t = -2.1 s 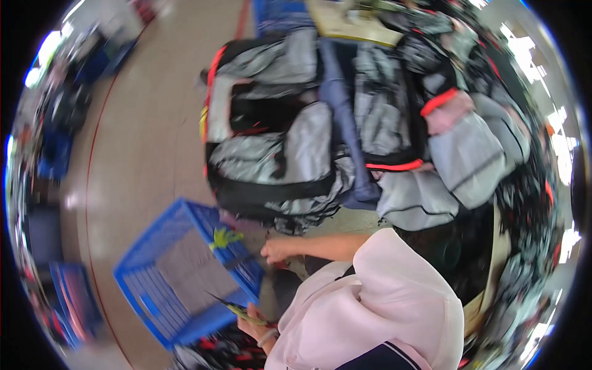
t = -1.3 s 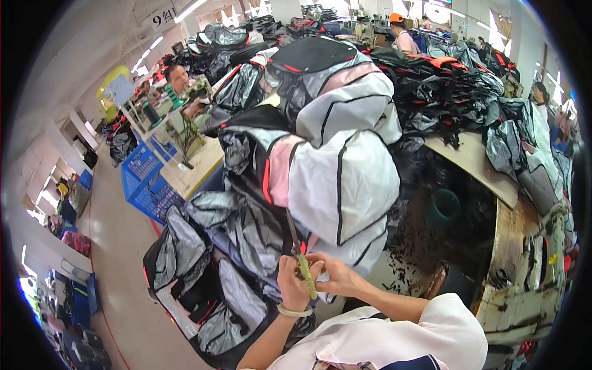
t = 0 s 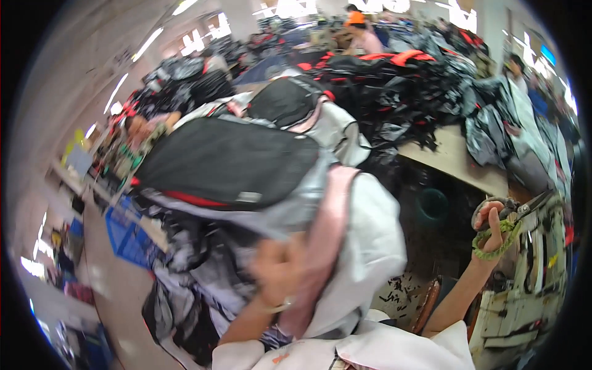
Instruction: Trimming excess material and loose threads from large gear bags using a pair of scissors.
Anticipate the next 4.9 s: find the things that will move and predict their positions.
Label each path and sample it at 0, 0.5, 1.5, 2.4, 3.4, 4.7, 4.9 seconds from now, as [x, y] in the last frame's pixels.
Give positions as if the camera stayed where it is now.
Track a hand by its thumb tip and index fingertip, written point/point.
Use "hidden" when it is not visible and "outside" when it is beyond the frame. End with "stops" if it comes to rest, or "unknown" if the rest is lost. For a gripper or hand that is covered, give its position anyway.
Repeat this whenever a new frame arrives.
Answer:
scissors with green-wrapped handles: [509, 222] [359, 225] [417, 226] [365, 202] [352, 255] [359, 241] [361, 233]
large grey, black and pink gear bag: [278, 213] [318, 226] [363, 195] [235, 210] [274, 211] [269, 204] [269, 204]
left hand: [288, 238]/[283, 253] [302, 229]/[275, 212] [317, 168]/[299, 189] [285, 137]/[276, 141] [227, 108]/[214, 106] [227, 112]/[210, 121] [229, 115]/[211, 123]
right hand: [491, 209]/[487, 207] [354, 213]/[361, 207] [409, 216]/[408, 204] [343, 208]/[354, 206] [343, 261]/[354, 264] [354, 243]/[365, 248] [358, 235]/[367, 236]

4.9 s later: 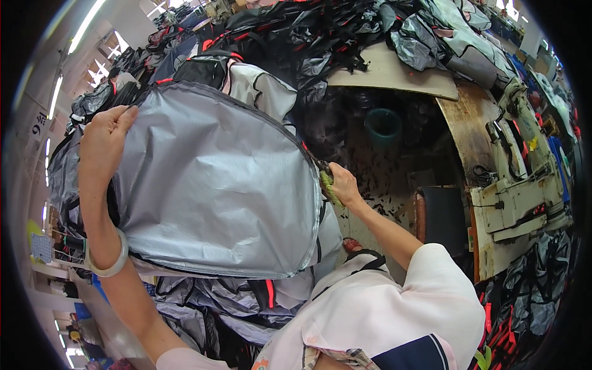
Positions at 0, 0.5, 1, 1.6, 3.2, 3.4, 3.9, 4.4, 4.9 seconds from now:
scissors with green-wrapped handles: [324, 173] [327, 167] [289, 98] [246, 87] [231, 83] [257, 84] [270, 57] [170, 138] [332, 141]
large grey, black and pink gear bag: [208, 180] [205, 176] [205, 165] [207, 161] [212, 168] [213, 169] [122, 179] [220, 273] [194, 170]
left hand: [134, 108]/[122, 126] [143, 102]/[135, 113] [161, 99]/[149, 118] [179, 93]/[165, 111] [185, 101]/[181, 111] [188, 104]/[185, 108] [26, 182]/[36, 197] [144, 211]/[129, 187] [83, 113]/[83, 125]
right hand: [321, 176]/[332, 175] [319, 173]/[333, 169] [289, 109]/[295, 93] [250, 91]/[260, 83] [238, 86]/[242, 73] [257, 86]/[265, 77] [245, 77]/[235, 81] [184, 184]/[171, 152] [312, 159]/[325, 148]

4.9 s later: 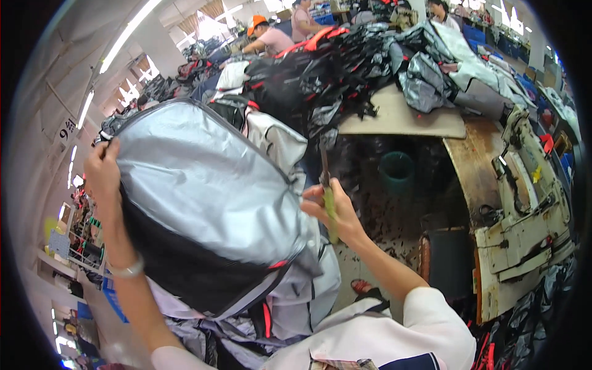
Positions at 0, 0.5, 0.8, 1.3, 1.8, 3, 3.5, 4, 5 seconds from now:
scissors with green-wrapped handles: [327, 188] [329, 251] [309, 247] [308, 246] [266, 173] [257, 175] [252, 176] outside [392, 200]
large grey, black and pink gear bag: [211, 203] [222, 242] [212, 250] [212, 247] [210, 248] [201, 259] [182, 340] hidden hidden
large grey, black and pink gear bag: [310, 268] [310, 268] [310, 268] [310, 268] [310, 268] [310, 268] [310, 268] [310, 268] [237, 255]
left hand: [122, 142]/[121, 151] [128, 242]/[131, 246] [120, 248]/[122, 251] [118, 243]/[121, 246] [131, 243]/[135, 247] [145, 251]/[143, 250] [91, 268]/[94, 281] unknown
right hand: [308, 204]/[322, 194] [322, 257]/[334, 249] [308, 259]/[319, 250] [309, 253]/[316, 250] [268, 180]/[275, 167] [247, 177]/[255, 171] [233, 185]/[227, 175] outside [376, 203]/[385, 208]

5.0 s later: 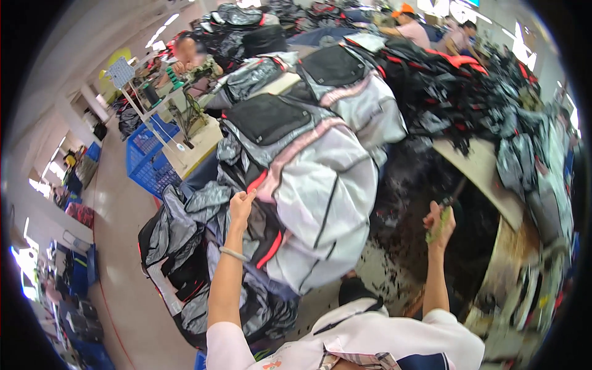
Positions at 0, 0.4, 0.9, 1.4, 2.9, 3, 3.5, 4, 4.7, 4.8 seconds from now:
scissors with green-wrapped handles: [446, 209] [456, 180] [411, 136] [352, 193] [357, 178] [376, 176] [411, 119] [439, 148] [415, 124] [419, 113]
large grey, black and pink gear bag: [305, 176] [305, 153] [293, 141] [331, 207] [370, 174] [372, 166] [446, 83] [430, 105] [467, 94] [465, 87]
left hand: [255, 192]/[248, 196] [256, 151]/[247, 162] [327, 204]/[322, 223] [205, 197]/[199, 197] [284, 121]/[285, 138] [322, 118]/[322, 134] [327, 57]/[328, 69] [412, 80]/[414, 71] [333, 81]/[311, 75] [327, 51]/[306, 52]
right hand: [435, 203]/[437, 212] [449, 176]/[451, 184] [399, 133]/[402, 135] [347, 196]/[357, 193] [353, 183]/[369, 171] [373, 183]/[388, 175] [403, 120]/[410, 120] [430, 144]/[433, 148] [412, 123]/[419, 126] [414, 115]/[421, 118]

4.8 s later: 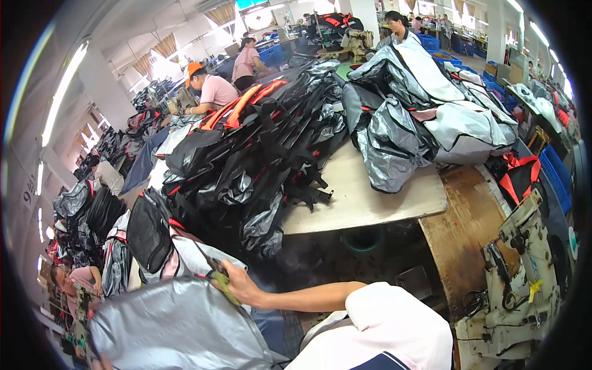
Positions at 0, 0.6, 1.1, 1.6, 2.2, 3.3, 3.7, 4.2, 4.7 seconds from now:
scissors with green-wrapped handles: [216, 272] [321, 288] [325, 310] [324, 312] [316, 299] [313, 288] [234, 251] [218, 254] [213, 256]
large grey, black and pink gear bag: [180, 328] [226, 321] [225, 329] [226, 332] [224, 331] [211, 323] stops
left hand: [103, 356]/[100, 359] [159, 279]/[152, 267] [144, 294]/[137, 279] [146, 301]/[137, 286] [149, 303]/[141, 288] [161, 285]/[156, 279] [163, 279]/[163, 282] [162, 283]/[164, 283] [162, 285]/[165, 285]
right hand: [213, 283]/[223, 273] [309, 293]/[319, 290] [320, 321]/[330, 306] [319, 322]/[331, 316] [316, 305]/[323, 297] [315, 291]/[319, 289] [240, 257]/[237, 243] [222, 257]/[220, 246] [213, 258]/[218, 248]

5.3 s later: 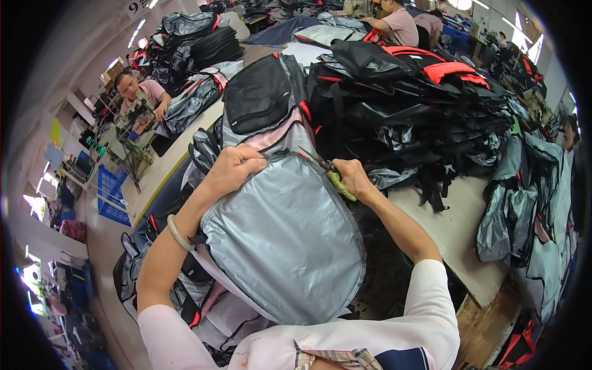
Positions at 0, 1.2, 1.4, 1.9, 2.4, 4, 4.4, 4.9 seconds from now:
scissors with green-wrapped handles: [327, 168] [393, 219] [378, 267] [62, 179] [264, 328] [351, 302] [363, 292] [384, 232]
large grey, black and pink gear bag: [280, 239] [277, 241] [275, 241] [159, 320] [213, 327] [227, 285] [249, 274] [251, 268]
left hand: [262, 166]/[263, 164] [240, 168]/[239, 166] [217, 149]/[216, 155] [90, 342]/[90, 335] [166, 226]/[155, 216] [162, 206]/[162, 180] [195, 178]/[201, 153] [221, 184]/[232, 159]
right hand: [328, 176]/[339, 170] [371, 224]/[386, 222] [360, 268]/[368, 262] [76, 190]/[70, 171] [251, 326]/[268, 326] [344, 309]/[361, 304] [359, 300]/[372, 300] [379, 239]/[395, 227]

